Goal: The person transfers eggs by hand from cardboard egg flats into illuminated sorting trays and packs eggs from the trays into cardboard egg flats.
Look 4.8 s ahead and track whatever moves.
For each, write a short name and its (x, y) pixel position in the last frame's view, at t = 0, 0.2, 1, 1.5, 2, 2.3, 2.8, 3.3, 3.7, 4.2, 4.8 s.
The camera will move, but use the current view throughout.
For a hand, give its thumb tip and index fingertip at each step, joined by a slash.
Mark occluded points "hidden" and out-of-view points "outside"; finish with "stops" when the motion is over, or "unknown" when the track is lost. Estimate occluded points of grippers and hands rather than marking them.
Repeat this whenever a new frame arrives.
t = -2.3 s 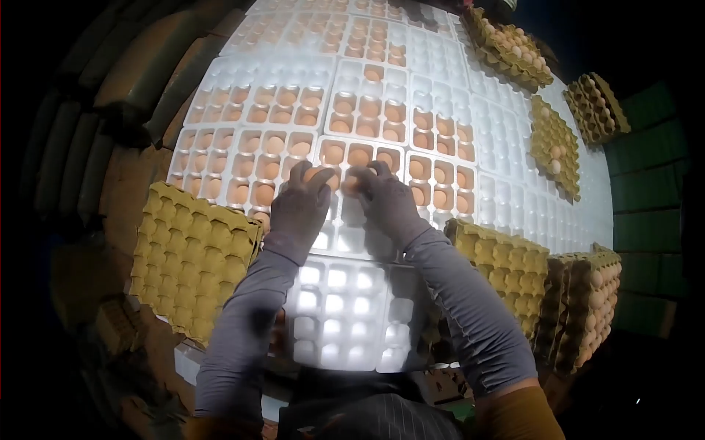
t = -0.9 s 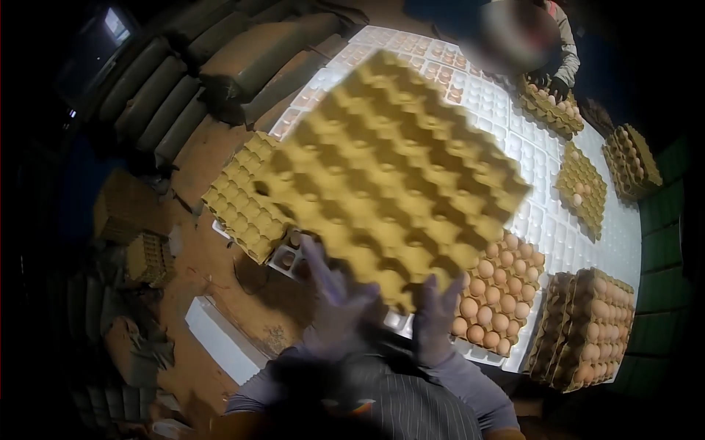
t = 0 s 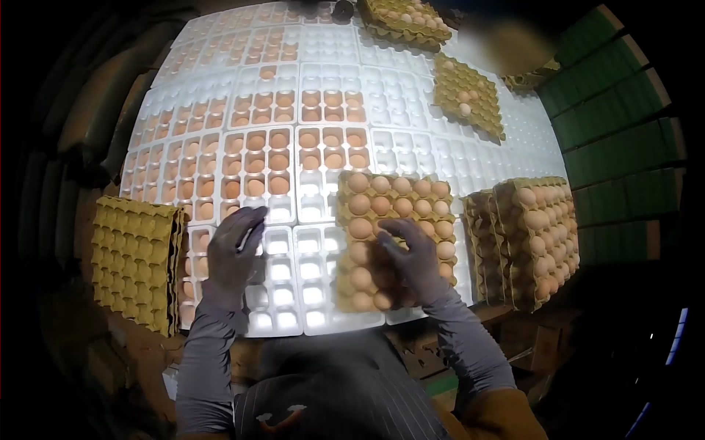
handful of brown eggs: (359, 205) (365, 193) (355, 192) (345, 211) (310, 267) (235, 213) (234, 246) (234, 246) (234, 246) (234, 246) hidden
handful of brown eggs: (383, 196) (387, 188) (388, 201) (394, 213) (390, 212) (295, 217) (273, 222) (273, 222) (273, 222) (273, 222) hidden
handful of brown eggs: hidden hidden hidden hidden hidden hidden hidden hidden (363, 262) (362, 278) (351, 288)
handful of brown eggs: hidden hidden hidden hidden hidden hidden hidden hidden (395, 248) (402, 268) (427, 287)
left hand: (258, 227)/(259, 210) (354, 190)/(362, 173) (364, 195)/(355, 182) (357, 230)/(354, 219) (322, 274)/(311, 250) (244, 222)/(231, 204) (223, 256)/(215, 233) (297, 268)/(299, 255) (367, 261)/(370, 241) (369, 281)/(359, 259) (368, 318)/(364, 297)
right hand: (380, 239)/(383, 226) (385, 185)/(385, 176) (388, 204)/(389, 197) (394, 229)/(393, 216) (394, 223)/(389, 211) (300, 229)/(299, 213) (253, 246)/(250, 229) (361, 256)/(364, 242) (399, 251)/(398, 238) (408, 277)/(399, 264) (434, 276)/(411, 282)

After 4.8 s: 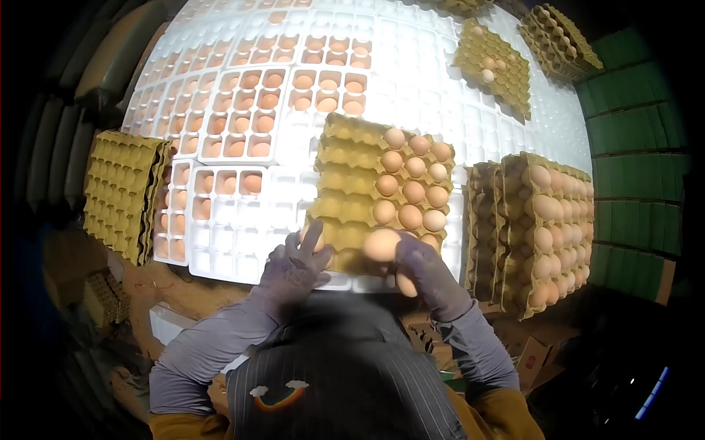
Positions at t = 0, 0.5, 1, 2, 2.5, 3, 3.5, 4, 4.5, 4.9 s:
handful of brown eggs: (313, 240) (225, 267) (171, 223) hidden hidden hidden hidden (198, 240) hidden hidden
handful of brown eggs: (391, 255) (326, 262) (239, 214) hidden hidden hidden hidden (235, 221) hidden hidden
handful of brown eggs: hidden hidden hidden (396, 134) (376, 150) (395, 147) (421, 158) (296, 294) (207, 252) (239, 216)
handful of brown eggs: hidden hidden hidden (419, 146) (442, 150) (459, 162) (477, 180) (351, 263) (262, 267) hidden
left hand: (326, 278)/(326, 253) (221, 253)/(245, 251) (198, 233)/(194, 214) (386, 141)/(396, 123) (395, 148)/(384, 143) (403, 133)/(403, 139) (423, 173)/(414, 157) (280, 287)/(296, 297) (218, 268)/(214, 248) (247, 223)/(241, 197)
right hand: (399, 242)/(375, 245) (327, 254)/(307, 253) (242, 240)/(232, 221) (417, 148)/(415, 131) (431, 148)/(449, 156) (445, 171)/(450, 155) (486, 170)/(468, 165) (353, 252)/(338, 239) (259, 287)/(254, 268) (263, 238)/(261, 218)

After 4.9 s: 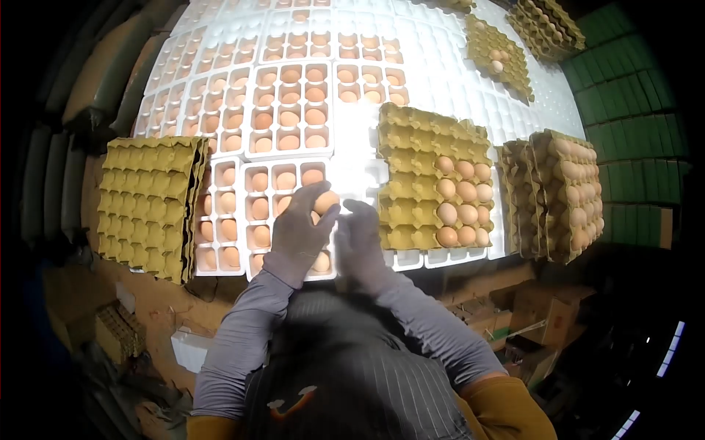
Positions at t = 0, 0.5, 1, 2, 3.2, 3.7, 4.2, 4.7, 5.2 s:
yellow cardboard egg flat: (436, 179) (432, 180) (435, 165) (246, 194) stops
handful of brown eggs: hidden hidden hidden (274, 132) (338, 186) (427, 246) (412, 213) stops
handful of brown eggs: hidden hidden hidden (233, 196) (269, 195) (357, 227) (393, 233) hidden hidden
pair of brown eggs: hidden hidden hidden hidden hidden hidden (278, 238) (262, 246) (236, 242)
handful of brown eggs: hidden hidden hidden hidden hidden hidden (314, 225) (308, 223) (298, 224)
left hand: (336, 209)/(325, 184) (373, 162)/(377, 138) (393, 204)/(373, 175) (238, 184)/(244, 165) (282, 205)/(271, 188) (357, 257)/(360, 224) (401, 197)/(398, 169) (259, 249)/(259, 224) (232, 243)/(228, 214)
right hand: (343, 227)/(344, 204) (494, 206)/(506, 191) (496, 200)/(495, 179) (302, 120)/(295, 119) (341, 206)/(337, 167) (420, 268)/(426, 247) (412, 195)/(413, 174) (316, 227)/(308, 213) (305, 228)/(295, 208)

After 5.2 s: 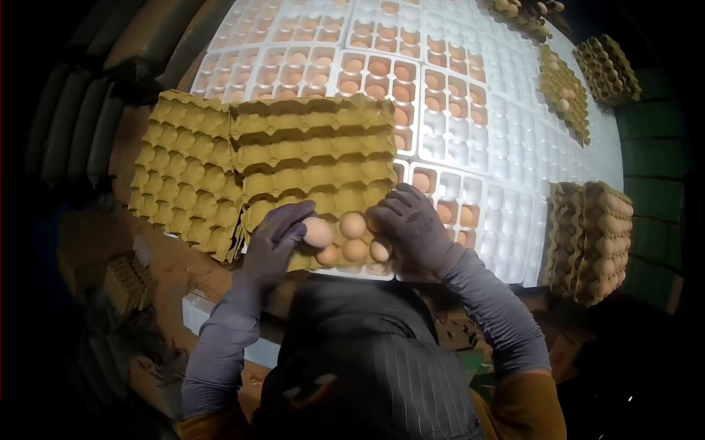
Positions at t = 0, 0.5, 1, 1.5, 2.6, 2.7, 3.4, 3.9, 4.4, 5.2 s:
yellow cardboard egg flat: (317, 181) (317, 181) (317, 181) (317, 181) (317, 181) (323, 182) (183, 147) (177, 170) (205, 166) (214, 167)
pair of brown eggs: (316, 234) (324, 253) (312, 248) (378, 237) hidden hidden hidden hidden hidden hidden
handful of brown eggs: (377, 225) (384, 246) (370, 211) (478, 232) (468, 135) (468, 135) hidden hidden hidden hidden
left hand: (307, 233)/(306, 201) (328, 273)/(325, 242) (329, 264)/(333, 243) (374, 241)/(371, 234) (427, 120)/(424, 88) (330, 160)/(308, 128) (154, 248)/(125, 245) (160, 239)/(137, 236) (197, 232)/(166, 234) (617, 220)/(621, 208)
right hand: (382, 231)/(377, 209) (388, 259)/(389, 236) (369, 228)/(371, 206) (473, 235)/(462, 210) (482, 132)/(481, 118) (468, 169)/(461, 153) (315, 162)/(336, 80) (378, 242)/(392, 198) (376, 252)/(389, 211) (585, 318)/(589, 302)

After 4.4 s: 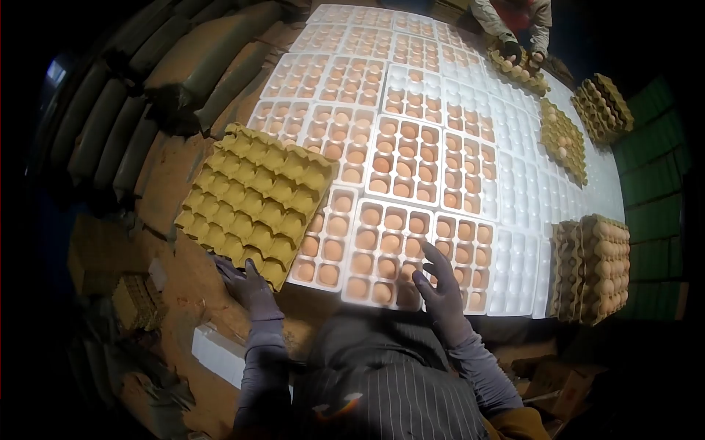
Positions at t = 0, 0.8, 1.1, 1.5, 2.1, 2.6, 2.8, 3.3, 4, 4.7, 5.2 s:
handful of brown eggs: hidden (620, 246) (619, 233) (618, 246) (626, 246) (613, 253) (618, 259) (507, 300) (518, 285) hidden hidden
handful of brown eggs: hidden (627, 248) (626, 234) (635, 230) (628, 252) (642, 260) (641, 272) (543, 300) hidden hidden hidden
handful of brown eggs: hidden hidden hidden hidden hidden hidden hidden hidden (596, 299) (597, 280) (605, 285)
handful of brown eggs: hidden hidden hidden hidden hidden hidden hidden hidden (606, 296) (623, 292) (639, 246)
left hand: (246, 256)/(215, 254) (607, 240)/(611, 229) (611, 230)/(610, 218) (613, 256)/(607, 242) (620, 248)/(617, 236) (604, 273)/(606, 258) (607, 273)/(608, 256) (504, 315)/(501, 295) (529, 276)/(538, 259) (627, 277)/(618, 277) (633, 283)/(627, 271)
right hand: (414, 277)/(424, 245) (589, 328)/(590, 312) (628, 244)/(628, 233) (633, 234)/(627, 227) (626, 271)/(625, 264) (647, 253)/(634, 248) (649, 266)/(634, 259) (539, 313)/(546, 297) (537, 290)/(544, 271) (633, 293)/(631, 284) (649, 251)/(644, 238)

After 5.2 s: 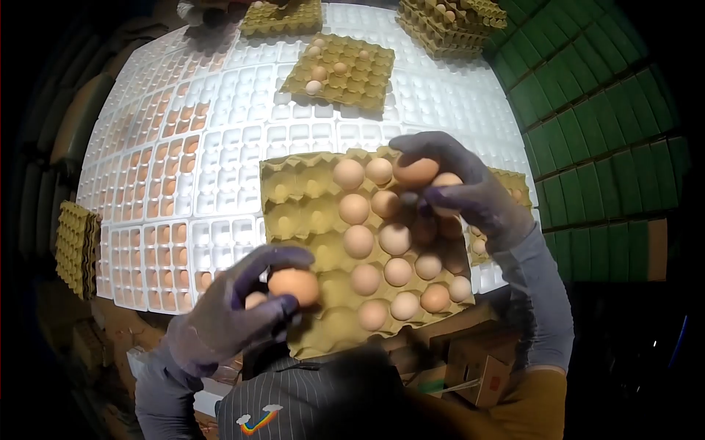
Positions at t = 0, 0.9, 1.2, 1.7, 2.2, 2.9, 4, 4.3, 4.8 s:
handful of brown eggs: (284, 290) (196, 231) (205, 250) hidden hidden hidden hidden hidden hidden
handful of brown eggs: (427, 180) (279, 221) (243, 233) hidden hidden hidden hidden hidden hidden
handful of brown eggs: hidden hidden hidden hidden (281, 226) (376, 166) (233, 273) (146, 241) (163, 180)
handful of brown eggs: hidden hidden hidden hidden (302, 215) (413, 214) (385, 236) (177, 207) (202, 176)
left hand: (296, 302)/(305, 264) (165, 214)/(192, 222) (198, 260)/(191, 244) (203, 226)/(203, 205) (217, 191)/(216, 165) (347, 159)/(352, 157) (189, 244)/(253, 239) (168, 249)/(160, 237) (185, 184)/(183, 171)
right hand: (429, 187)/(404, 157) (237, 213)/(248, 211) (231, 260)/(234, 250) (227, 227)/(228, 209) (221, 312)/(212, 285) (403, 244)/(401, 228) (392, 209)/(368, 215) (192, 229)/(196, 210) (203, 186)/(206, 172)

